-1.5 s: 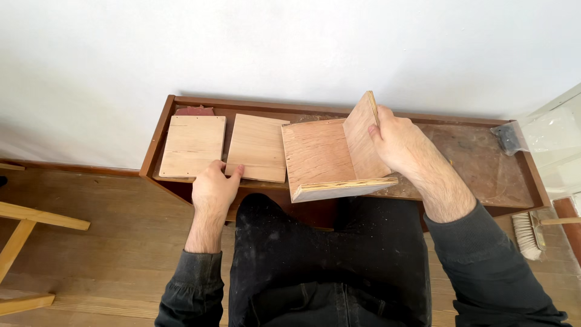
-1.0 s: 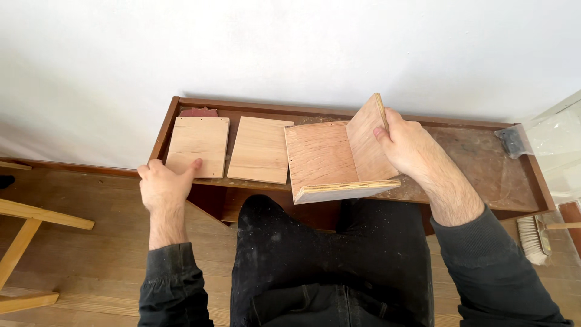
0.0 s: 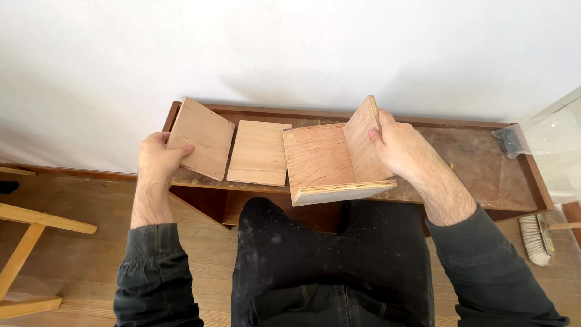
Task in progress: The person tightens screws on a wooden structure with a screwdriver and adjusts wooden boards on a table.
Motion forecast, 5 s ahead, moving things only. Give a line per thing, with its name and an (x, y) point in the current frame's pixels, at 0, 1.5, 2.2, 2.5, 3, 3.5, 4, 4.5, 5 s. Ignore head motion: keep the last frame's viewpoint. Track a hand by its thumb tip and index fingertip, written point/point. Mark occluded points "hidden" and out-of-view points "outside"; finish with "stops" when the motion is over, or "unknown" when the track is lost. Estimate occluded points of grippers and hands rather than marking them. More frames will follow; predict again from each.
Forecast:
square plywood panel with screw holes: (202, 139) (276, 129) (237, 130) (245, 133) (241, 133) (242, 127) (251, 121) (322, 106) (335, 115)
left hand: (193, 145)/(168, 137) (249, 138)/(255, 142) (226, 126)/(204, 119) (236, 126)/(216, 116) (221, 156)/(213, 141) (217, 149)/(209, 132) (251, 97)/(238, 77) (333, 92)/(319, 92) (344, 100)/(337, 102)
right hand: (373, 135)/(379, 119) (369, 139)/(382, 121) (371, 140)/(381, 128) (371, 139)/(381, 130) (371, 139)/(381, 128) (372, 139)/(382, 132) (372, 139)/(382, 130) (376, 140)/(381, 137) (375, 142)/(379, 139)

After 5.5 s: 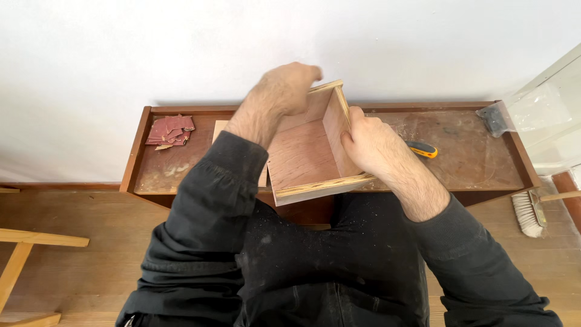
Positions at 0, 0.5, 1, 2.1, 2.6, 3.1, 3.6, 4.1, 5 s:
square plywood panel with screw holes: (309, 105) (292, 95) (284, 98) (299, 103) (298, 101) (298, 101) (292, 100) (292, 99) (297, 96)
L-shaped plywood assembly: (306, 165) (305, 166) (304, 167) (316, 173) stops
plain square plywood panel: (338, 133) (338, 132) (337, 132) (349, 141) stops
left hand: (295, 96)/(317, 79) (271, 93)/(281, 66) (264, 80)/(246, 62) (293, 125)/(282, 118) (289, 118)/(280, 113) (290, 113)/(282, 112) (284, 111)/(278, 111) (283, 112)/(276, 110) (288, 109)/(281, 105)
right hand: (350, 133)/(358, 133) (350, 133)/(358, 132) (348, 134)/(357, 130) (359, 146)/(369, 139) (362, 149)/(370, 142) stops

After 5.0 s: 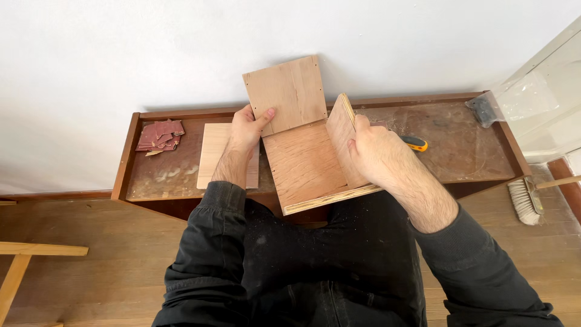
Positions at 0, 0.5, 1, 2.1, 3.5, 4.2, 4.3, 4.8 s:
square plywood panel with screw holes: (286, 94) (295, 97) (304, 109) (171, 142) (197, 160) stops
plain square plywood panel: (342, 139) (342, 139) (342, 138) (346, 140) (346, 136) (347, 136) (348, 136) (471, 133)
left hand: (278, 108)/(271, 104) (284, 113)/(275, 108) (288, 131)/(278, 125) (177, 171)/(168, 177) (219, 184)/(205, 173) (311, 211)/(302, 190) (309, 209)/(304, 198) (304, 209)/(300, 199)
right hand: (353, 144)/(361, 137) (353, 144)/(362, 137) (353, 143)/(362, 137) (354, 144)/(365, 137) (355, 138)/(367, 133) (358, 140)/(368, 132) (358, 136)/(369, 132) (496, 127)/(501, 111)

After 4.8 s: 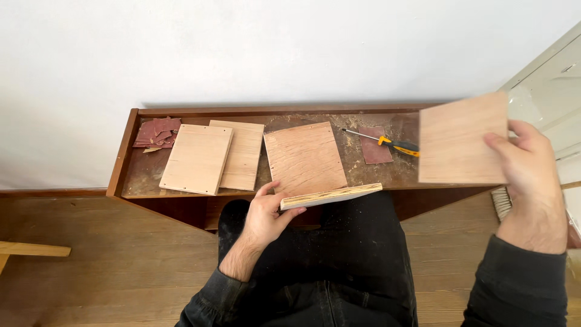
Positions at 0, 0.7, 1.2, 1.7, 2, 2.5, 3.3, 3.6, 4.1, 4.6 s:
square plywood panel with screw holes: (197, 159) (197, 159) (197, 159) (197, 159) (197, 159) (197, 159) (197, 159) (206, 152) (201, 146) (336, 142)
L-shaped plywood assembly: (310, 170) (311, 171) (310, 187) (311, 198) (288, 214) (205, 177) (114, 204) (104, 207) (98, 209) (177, 184)
plain square plywood panel: (463, 141) (464, 152) (454, 150) stops
plain rectangular plywood panel: (242, 155) (242, 155) (242, 155) (242, 155) (242, 155) (242, 155) (242, 155) (242, 155) (220, 171) (227, 126)
left hand: (301, 211)/(298, 200) (297, 208)/(292, 195) (290, 229)/(289, 215) (288, 240)/(286, 227) (248, 243)/(249, 228) (192, 192)/(176, 165) (95, 236)/(75, 232) (87, 237)/(62, 234) (78, 240)/(49, 239) (162, 213)/(136, 203)
right hand: (487, 136)/(491, 121) (483, 149)/(490, 155) (471, 150)/(482, 159) (383, 144)/(372, 138) (335, 173)/(325, 171) (276, 169)/(272, 164) (238, 141)/(248, 128) (206, 168)/(223, 126) (207, 136)/(211, 128) (344, 112)/(333, 122)

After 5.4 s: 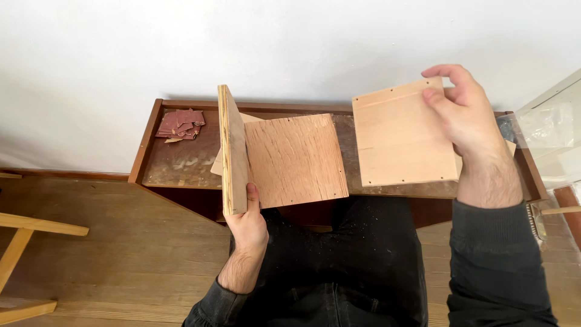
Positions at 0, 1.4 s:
square plywood panel with screw holes: (404, 134) (365, 156)
L-shaped plywood assembly: (271, 159) (246, 159)
left hand: (251, 184)/(237, 170) (225, 178)/(219, 170)
right hand: (429, 92)/(423, 77) (391, 126)/(391, 116)

